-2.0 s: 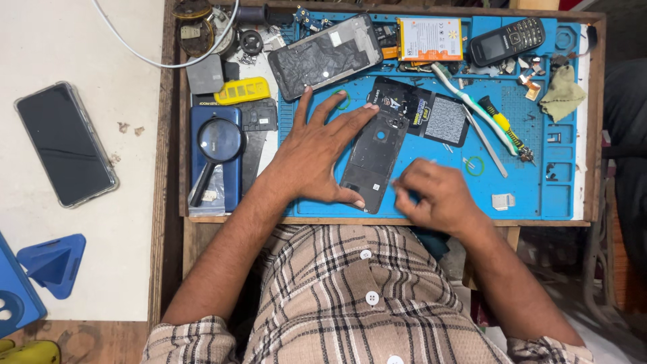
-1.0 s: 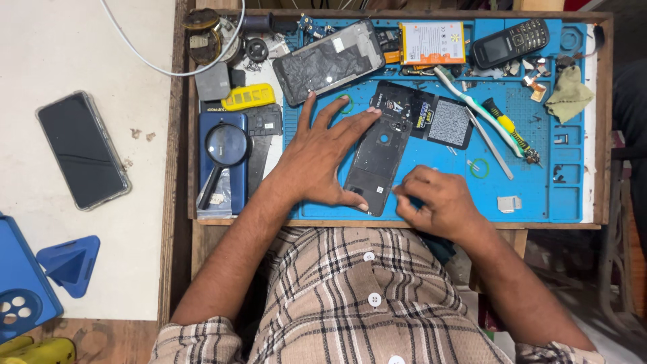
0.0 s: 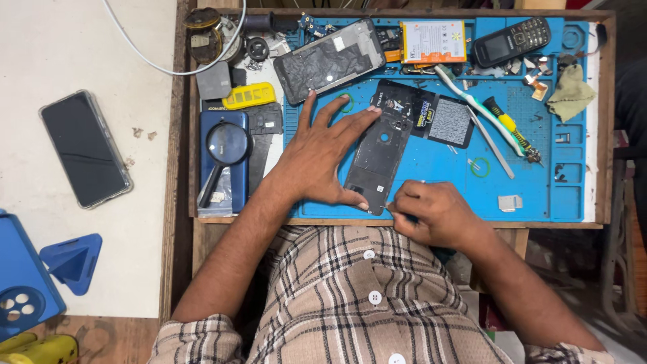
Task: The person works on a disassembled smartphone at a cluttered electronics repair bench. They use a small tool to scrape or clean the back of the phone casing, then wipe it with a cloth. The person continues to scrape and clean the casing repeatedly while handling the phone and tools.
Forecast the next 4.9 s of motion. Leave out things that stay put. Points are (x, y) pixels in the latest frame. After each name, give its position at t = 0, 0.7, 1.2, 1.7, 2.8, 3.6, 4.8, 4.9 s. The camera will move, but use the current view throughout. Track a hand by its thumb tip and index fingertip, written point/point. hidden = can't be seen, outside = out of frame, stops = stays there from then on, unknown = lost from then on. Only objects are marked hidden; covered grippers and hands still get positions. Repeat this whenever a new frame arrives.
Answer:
dark gray phone back cover: (378, 164) (379, 164) (382, 165) (365, 184) (320, 158) (365, 167) (337, 165) (328, 169)
small metal scraping blade: (386, 207) (394, 190) (407, 184) (419, 181) hidden (423, 179) hidden hidden
left hand: (365, 212)/(374, 110) (365, 211)/(374, 109) (368, 216)/(378, 116) (361, 209)/(374, 115) (316, 138)/(315, 130) (346, 219)/(333, 153) (322, 199)/(320, 158) (318, 197)/(316, 157)
right hand: (399, 209)/(399, 204) (400, 205)/(400, 202) (409, 195)/(412, 191) (423, 185)/(423, 175) (423, 185)/(424, 177) (426, 189)/(428, 176) (389, 188)/(392, 184) (384, 185)/(388, 182)

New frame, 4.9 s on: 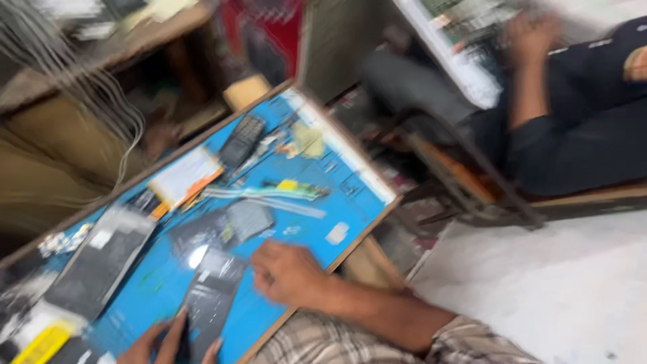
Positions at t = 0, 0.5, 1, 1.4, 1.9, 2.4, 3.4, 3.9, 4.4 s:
dark gray phone back cover: (209, 301) (229, 285) (224, 288) (228, 293) (230, 277) (236, 275) (234, 284) (236, 292) outside
small metal scraping blade: hidden hidden (271, 265) (270, 261) (269, 255) (260, 271) (273, 258) (283, 241) (279, 242)
left hand: (217, 333)/(188, 302) (235, 331)/(203, 299) (235, 333)/(202, 302) (233, 332)/(200, 300) (252, 299)/(215, 267) (254, 288)/(218, 259) (256, 296)/(223, 272) (259, 307)/(237, 276) outside
right hand: (257, 280)/(257, 275) (280, 268)/(277, 261) (280, 263)/(277, 255) (273, 250)/(275, 245) (276, 260)/(269, 252) (266, 273)/(266, 268) (278, 260)/(278, 254) (287, 240)/(286, 235) (293, 244)/(291, 237)

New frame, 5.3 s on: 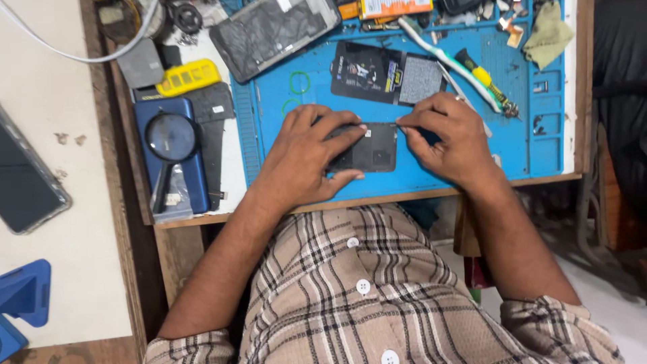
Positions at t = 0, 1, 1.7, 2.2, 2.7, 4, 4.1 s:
dark gray phone back cover: (347, 148) (347, 145) (347, 145) (348, 144) (350, 141) (340, 135) (338, 137)
small metal scraping blade: (397, 124) (398, 138) (398, 133) (398, 150) (394, 155) (394, 122) (393, 127)
left hand: (360, 180)/(362, 131) (360, 176)/(365, 128) (359, 177)/(363, 128) (360, 176)/(363, 128) (357, 176)/(362, 133) (345, 167)/(354, 120) (346, 166)/(355, 120)
right hand: (408, 131)/(404, 123) (409, 142)/(406, 135) (407, 148)/(405, 143) (408, 158)/(406, 154) (408, 161)/(411, 158) (406, 128)/(401, 118) (405, 131)/(400, 121)

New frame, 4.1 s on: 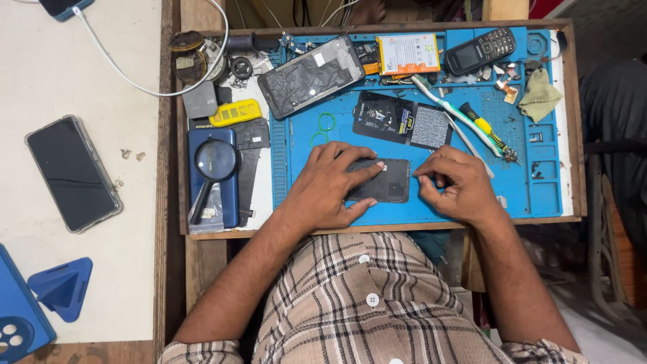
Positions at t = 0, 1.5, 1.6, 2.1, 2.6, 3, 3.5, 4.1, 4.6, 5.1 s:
dark gray phone back cover: (365, 180) (380, 186) (379, 186) (378, 188) (377, 188) (374, 188) (372, 184) (366, 186) (366, 186) (363, 182)
small metal scraping blade: (412, 176) (418, 167) (417, 165) (417, 175) (418, 165) (410, 179) (410, 190) (418, 187) (408, 181) (405, 185)
left hand: (370, 205)/(380, 167) (377, 211)/(388, 178) (376, 211)/(388, 179) (375, 213)/(386, 179) (373, 214)/(387, 181) (401, 218)/(405, 177) (406, 201)/(399, 193) (342, 154)/(340, 152) (297, 111)/(248, 46) (409, 200)/(407, 188)
right hand: (423, 179)/(418, 171) (427, 178)/(426, 169) (426, 175)/(424, 165) (424, 181)/(422, 172) (426, 173)/(423, 163) (420, 188)/(416, 178) (416, 196)/(415, 186) (424, 191)/(423, 182) (415, 185)/(414, 177) (412, 191)/(415, 180)

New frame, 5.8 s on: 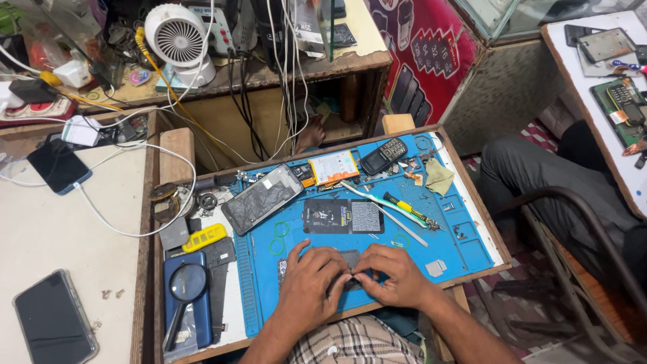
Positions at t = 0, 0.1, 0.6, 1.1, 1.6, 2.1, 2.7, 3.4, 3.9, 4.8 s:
dark gray phone back cover: (323, 271) (323, 271) (327, 271) (333, 274) (332, 271) (338, 275) (340, 274) (340, 276) (342, 271) (333, 280)
small metal scraping blade: (352, 275) (353, 274) (358, 261) (362, 248) (372, 237) (334, 260) (340, 257) (329, 264) (325, 267) (349, 253)
left hand: (347, 279)/(344, 272) (345, 278)/(342, 272) (328, 294)/(320, 256) (323, 298)/(321, 257) (333, 297)/(321, 256) (334, 310)/(320, 282) (332, 309)/(318, 289) (331, 310)/(319, 287) (332, 309)/(320, 283) (332, 314)/(317, 293)
right hand: (360, 278)/(358, 272) (361, 277)/(359, 271) (373, 249)/(370, 238) (369, 251)/(365, 245) (374, 243)/(372, 232) (340, 266)/(340, 258) (339, 263)/(342, 258) (330, 269)/(332, 264) (331, 273)/(333, 267) (351, 254)/(355, 247)

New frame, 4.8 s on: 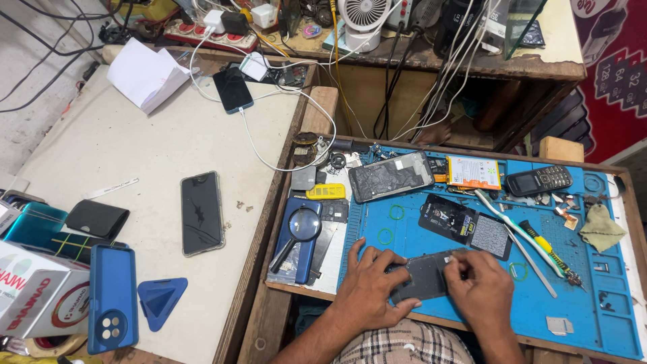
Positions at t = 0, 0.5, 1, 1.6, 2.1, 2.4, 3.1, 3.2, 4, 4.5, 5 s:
dark gray phone back cover: (422, 277) (425, 276) (423, 275) (423, 273) (428, 276) (422, 276) (425, 274) (426, 274) (428, 273) (426, 281) (437, 273)
small metal scraping blade: (448, 259) (464, 251) (458, 253) (458, 251) (467, 253) (448, 257) (463, 253) (466, 252) (468, 250) hidden hidden
left hand: (414, 308)/(405, 282) (413, 309)/(403, 282) (414, 307)/(403, 281) (416, 305)/(405, 279) (416, 306)/(406, 281) (416, 306)/(405, 279) (415, 306)/(404, 279) (414, 306)/(404, 280) (413, 305)/(402, 281) (357, 210)/(318, 101) (446, 317)/(458, 271)
right hand: (451, 260)/(456, 255) (462, 256)/(468, 256) (458, 257)/(462, 252) (456, 255)/(461, 250) (465, 256)/(470, 255) (454, 260)/(457, 254) (464, 256)/(468, 254) (464, 256)/(468, 253) (468, 255)/(474, 251) (469, 253)/(472, 242) (485, 255)/(481, 245)

